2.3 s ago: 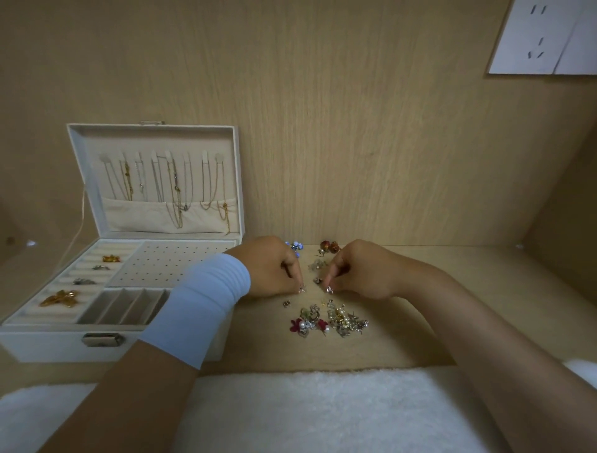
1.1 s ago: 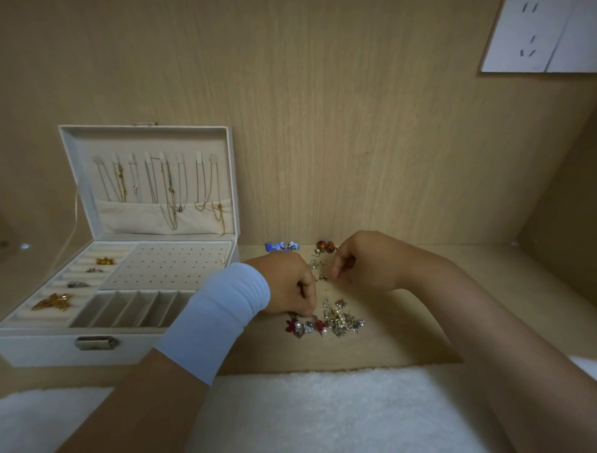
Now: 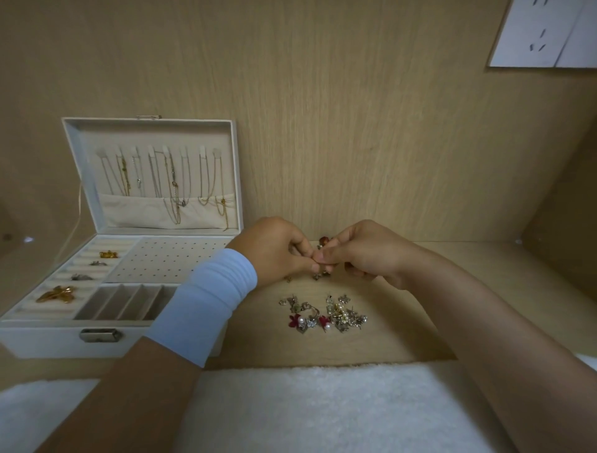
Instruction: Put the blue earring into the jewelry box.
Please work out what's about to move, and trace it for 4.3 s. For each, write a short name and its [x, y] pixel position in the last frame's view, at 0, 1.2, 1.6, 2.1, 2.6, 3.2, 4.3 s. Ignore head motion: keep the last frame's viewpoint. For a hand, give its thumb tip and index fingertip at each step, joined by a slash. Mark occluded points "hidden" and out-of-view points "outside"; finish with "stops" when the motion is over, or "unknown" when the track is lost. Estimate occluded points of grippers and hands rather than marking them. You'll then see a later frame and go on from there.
red flower earring with pearl: [324, 321] [324, 296] [336, 281] [329, 276] [361, 245] [368, 283] [386, 283]
red flower earring with pearl: [296, 321] [296, 321] [302, 322] [303, 323] [315, 295] [330, 260] [373, 286]
left hand: [321, 269]/[316, 262] [291, 322]/[299, 309] [304, 324]/[310, 314] [307, 325]/[311, 317] [308, 327]/[315, 316] [331, 268]/[329, 259] [376, 282]/[371, 276]
right hand: [314, 260]/[318, 266] [326, 301]/[323, 297] [343, 286]/[336, 282] [338, 278]/[330, 280] [365, 246]/[360, 248] [367, 282]/[366, 284] [393, 295]/[384, 285]

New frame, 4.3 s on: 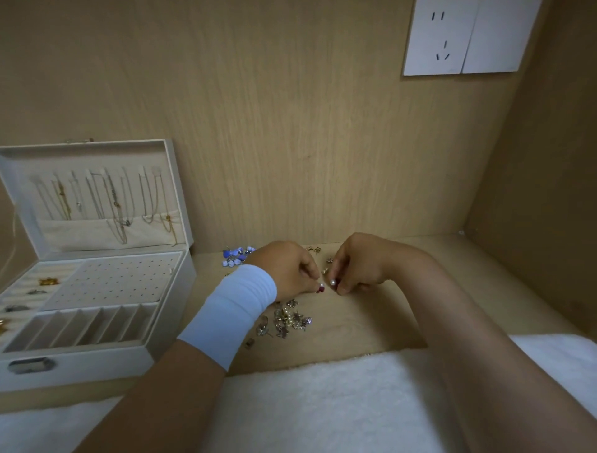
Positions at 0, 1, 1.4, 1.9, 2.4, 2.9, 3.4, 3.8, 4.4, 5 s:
small silver stud earring: hidden hidden hidden [330, 261] [328, 259] [323, 245] [331, 236] [331, 242] [328, 260] [328, 260]
tiny crystal stud earring: hidden hidden [306, 265] [323, 225] [306, 230] [299, 239] [314, 238] [313, 239] [281, 242] [238, 275]
left hand: [322, 285]/[319, 278] [293, 299]/[295, 296] [308, 280]/[308, 261] [327, 230]/[318, 230] [306, 232]/[301, 233] [299, 243]/[295, 243] [307, 237]/[312, 241] [307, 239]/[311, 243] [278, 242]/[277, 248] [235, 280]/[239, 285]
right hand: [339, 295]/[330, 286] [308, 330]/[302, 317] [311, 272]/[311, 277] [344, 230]/[344, 236] [328, 258]/[324, 255] [327, 245]/[326, 249] [333, 242]/[331, 244] [335, 240]/[337, 251] [314, 238]/[309, 240] [248, 275]/[245, 270]

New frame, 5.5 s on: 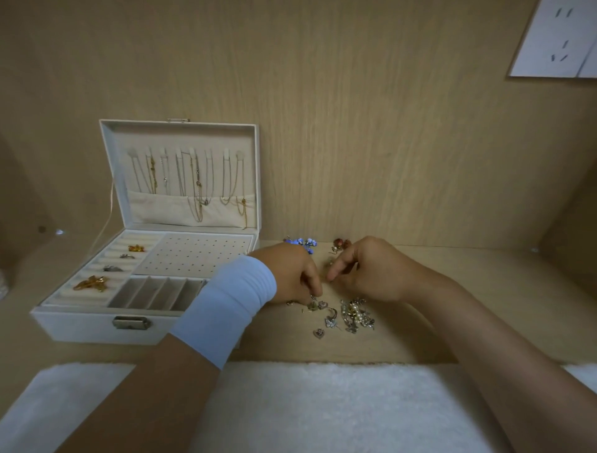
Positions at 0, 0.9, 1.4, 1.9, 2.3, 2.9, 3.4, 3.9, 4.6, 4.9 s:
silver crystal earring: [313, 298] [321, 252] [307, 251] hidden hidden hidden hidden [301, 286] [301, 286] hidden
left hand: [311, 297]/[324, 293] [317, 249]/[331, 253] [302, 245]/[312, 251] [300, 271]/[299, 281] [311, 272]/[317, 271] [323, 305]/[329, 306] [339, 267]/[349, 270] [339, 259]/[349, 257] [335, 263]/[333, 259] [330, 279]/[328, 281]
right hand: [337, 277]/[325, 280] [332, 294]/[321, 292] [336, 299]/[326, 298] [362, 245]/[357, 245] [378, 242]/[366, 239] [338, 289]/[335, 282] [379, 249]/[369, 247] [362, 240]/[363, 250] [354, 260]/[348, 261] [341, 287]/[338, 283]

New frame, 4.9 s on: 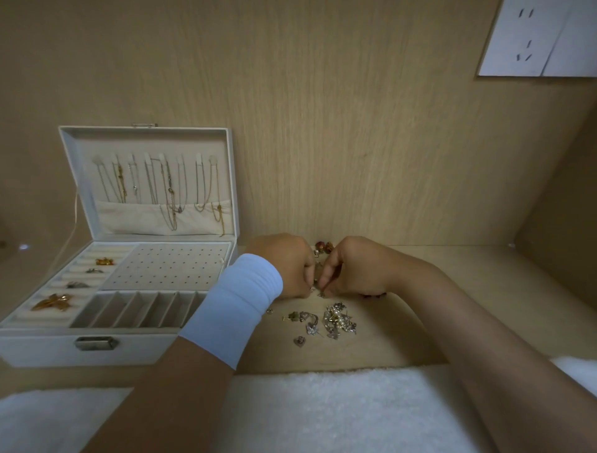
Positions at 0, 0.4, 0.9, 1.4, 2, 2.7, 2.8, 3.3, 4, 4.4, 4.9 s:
silver hoop earring with crystal heart: [312, 326] [312, 326] [312, 326] [312, 326] [313, 328] [354, 275] [355, 277] [370, 304] [370, 303] [371, 302] [396, 298]
silver hoop earring with crystal heart: hidden hidden hidden hidden hidden hidden hidden [329, 315] [321, 323] [339, 253] [370, 302]
left hand: [310, 284]/[309, 286] [308, 288]/[309, 282] [314, 288]/[314, 290] [321, 294]/[316, 286] [293, 298]/[298, 293] [349, 315]/[350, 303] [345, 321]/[350, 306] [338, 327]/[342, 313] [326, 338]/[323, 320] [340, 261]/[341, 262] [371, 304]/[373, 301]
right hand: [322, 292]/[320, 287] [323, 292]/[324, 285] [326, 293]/[324, 288] [323, 294]/[319, 288] [302, 324]/[327, 317] [359, 262]/[360, 268] [361, 269]/[363, 277] [364, 296]/[367, 297] [325, 337]/[327, 328] [348, 268]/[343, 263] [393, 300]/[397, 301]

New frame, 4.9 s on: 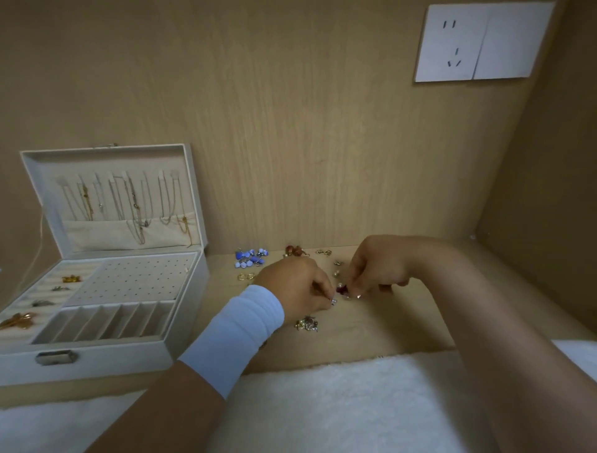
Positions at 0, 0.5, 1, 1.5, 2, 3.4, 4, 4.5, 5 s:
red flower earring with pearl: [341, 290] [330, 291] [326, 286] hidden hidden [322, 289] stops
silver hoop earring with crystal heart: [355, 295] [347, 308] [347, 308] [345, 308] hidden [344, 303] stops
left hand: [332, 302]/[335, 299] [325, 290]/[328, 289] [328, 289]/[330, 281] [331, 306]/[333, 300] [308, 286]/[314, 283] [278, 266]/[272, 257] [243, 257]/[251, 253] [239, 262]/[239, 262] [237, 275]/[236, 283]
right hand: [352, 297]/[355, 297] [352, 295]/[350, 295] [339, 287]/[336, 283] [340, 310]/[341, 301] [325, 313]/[322, 298] [277, 258]/[275, 258] [291, 310]/[274, 311] [244, 293]/[237, 290] [244, 295]/[245, 296]

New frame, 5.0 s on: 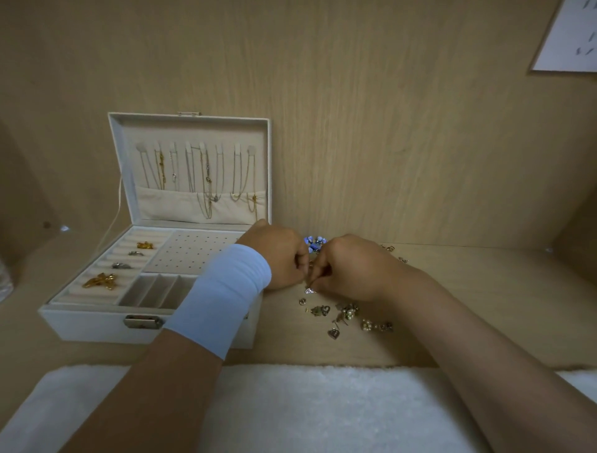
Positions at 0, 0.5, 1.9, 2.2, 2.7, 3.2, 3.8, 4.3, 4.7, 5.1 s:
gold dangling earring: [367, 325] [367, 325] [354, 249] [381, 245] [419, 246] [424, 253] [424, 253] [424, 253] [424, 253] hidden
gold dangling earring: hidden hidden [380, 248] [410, 231] [426, 256] [431, 259] [431, 259] [431, 259] [431, 259] hidden
left hand: [305, 261]/[300, 269] [309, 276]/[305, 280] [355, 243]/[352, 239] [383, 235]/[388, 230] [416, 244]/[423, 244] [406, 247]/[416, 246] [399, 241]/[407, 243] [336, 285]/[347, 290] [325, 306]/[329, 301] [345, 261]/[342, 247]
right hand: [311, 282]/[309, 284] [307, 283]/[312, 285] [381, 253]/[375, 250] [408, 236]/[408, 230] [421, 257]/[425, 257] [428, 257]/[418, 242] [421, 243]/[412, 235] [360, 296]/[353, 294] [338, 317]/[332, 312] [345, 250]/[344, 258]

